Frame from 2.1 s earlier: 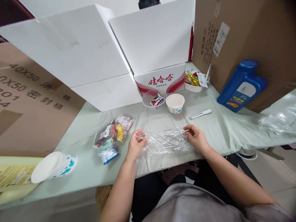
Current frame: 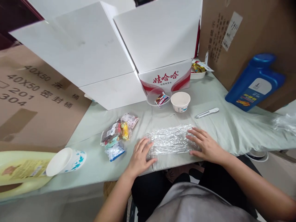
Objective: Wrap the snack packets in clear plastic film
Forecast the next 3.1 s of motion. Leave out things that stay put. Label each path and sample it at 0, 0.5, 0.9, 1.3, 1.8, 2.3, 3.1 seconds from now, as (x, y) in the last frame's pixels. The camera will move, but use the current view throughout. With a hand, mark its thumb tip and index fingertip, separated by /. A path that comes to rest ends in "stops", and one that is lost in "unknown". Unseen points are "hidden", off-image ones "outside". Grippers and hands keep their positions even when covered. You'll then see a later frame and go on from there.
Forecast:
clear plastic film sheet: (171, 140) (173, 140) (172, 139) (174, 140) (182, 147) (176, 140) (174, 132)
left hand: (155, 156)/(153, 143) (146, 150)/(147, 148) (147, 139)/(146, 136) (169, 153)/(167, 140) (181, 167)/(186, 155) (177, 161)/(182, 152) (175, 129)/(166, 118)
right hand: (189, 150)/(186, 138) (199, 143)/(196, 143) (194, 132)/(194, 129) (193, 157)/(189, 140) (198, 160)/(193, 162) (173, 131)/(170, 126) (176, 122)/(177, 121)

